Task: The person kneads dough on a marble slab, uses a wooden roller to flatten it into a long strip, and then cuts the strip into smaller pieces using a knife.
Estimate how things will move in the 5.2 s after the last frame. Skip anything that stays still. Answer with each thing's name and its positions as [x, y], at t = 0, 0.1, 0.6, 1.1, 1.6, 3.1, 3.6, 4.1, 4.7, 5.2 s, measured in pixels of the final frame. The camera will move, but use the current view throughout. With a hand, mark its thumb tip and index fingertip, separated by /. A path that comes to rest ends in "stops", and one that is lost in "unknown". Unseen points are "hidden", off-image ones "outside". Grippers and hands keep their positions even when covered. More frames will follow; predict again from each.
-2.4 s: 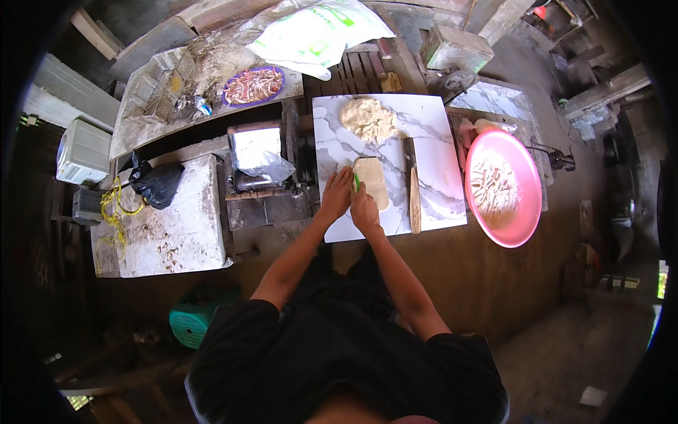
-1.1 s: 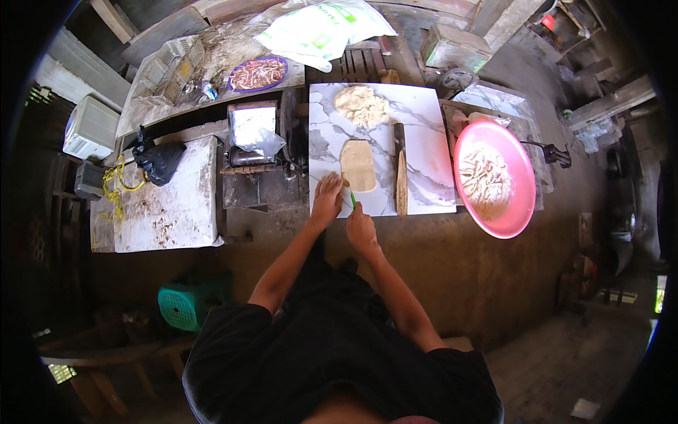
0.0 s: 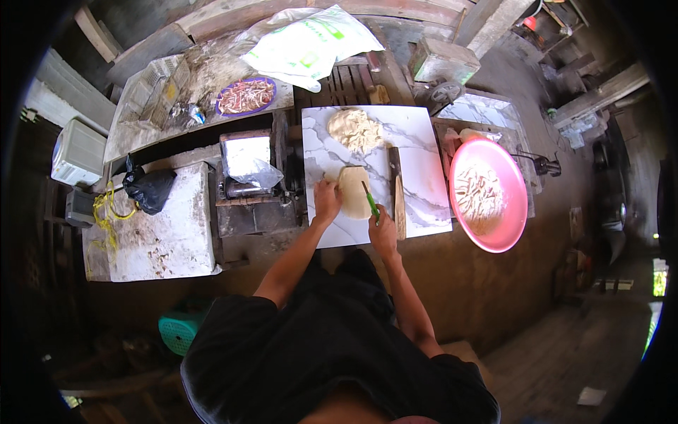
green-handled knife: [370, 198] [368, 197] [356, 185] [336, 173] [343, 153] [343, 189] [342, 201] [348, 201] stops
thin strip of dough: hidden hidden [309, 209] [323, 187] [327, 175] hidden hidden hidden hidden hidden
left hand: [339, 194]/[336, 187] [339, 194]/[336, 191] [318, 209]/[311, 202] [309, 186]/[304, 174] [320, 178]/[318, 173] [333, 203]/[327, 184] [339, 209]/[336, 190] [342, 210]/[342, 188] [344, 208]/[343, 188] [344, 203]/[344, 184]
right hand: [374, 221]/[377, 210] [373, 219]/[376, 207] [361, 205]/[358, 190] [336, 199]/[336, 193] [336, 177]/[339, 176] [344, 205]/[347, 187] [340, 218]/[347, 202] [343, 218]/[352, 203] [347, 215]/[353, 202] [350, 220]/[356, 206]

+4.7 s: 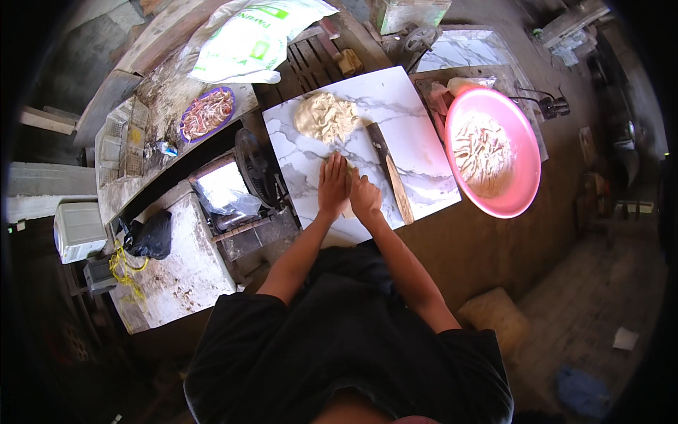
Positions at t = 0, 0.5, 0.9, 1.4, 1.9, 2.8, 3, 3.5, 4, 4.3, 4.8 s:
green-handled knife: [352, 172] [355, 173] [357, 180] [359, 187] [362, 194] [361, 203] [364, 207] [357, 188] stops
left hand: [349, 181]/[342, 161] [347, 176]/[342, 157] [346, 175]/[345, 157] [347, 171]/[341, 153] [352, 172]/[341, 148] [343, 182]/[346, 165] [341, 178]/[345, 162] [335, 176]/[341, 161] [337, 195]/[344, 181] stops
right hand: [354, 187]/[357, 172] [358, 192]/[360, 176] [362, 199]/[362, 181] [364, 210]/[364, 191] [365, 216]/[366, 198] [363, 223]/[366, 206] [366, 225]/[368, 213] [356, 201]/[358, 192] stops

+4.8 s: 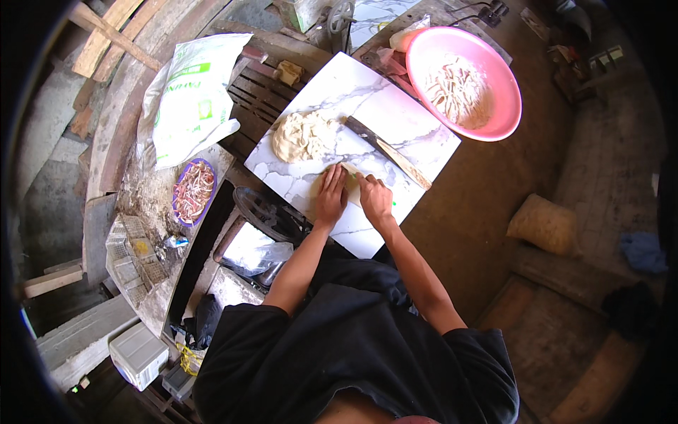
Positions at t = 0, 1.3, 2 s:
green-handled knife: [358, 177] [373, 185] [380, 193]
left hand: [342, 191]/[343, 174] [344, 191]/[350, 175] [349, 199]/[359, 183]
right hand: [366, 190]/[360, 179] [379, 199]/[373, 187] [386, 207]/[380, 195]

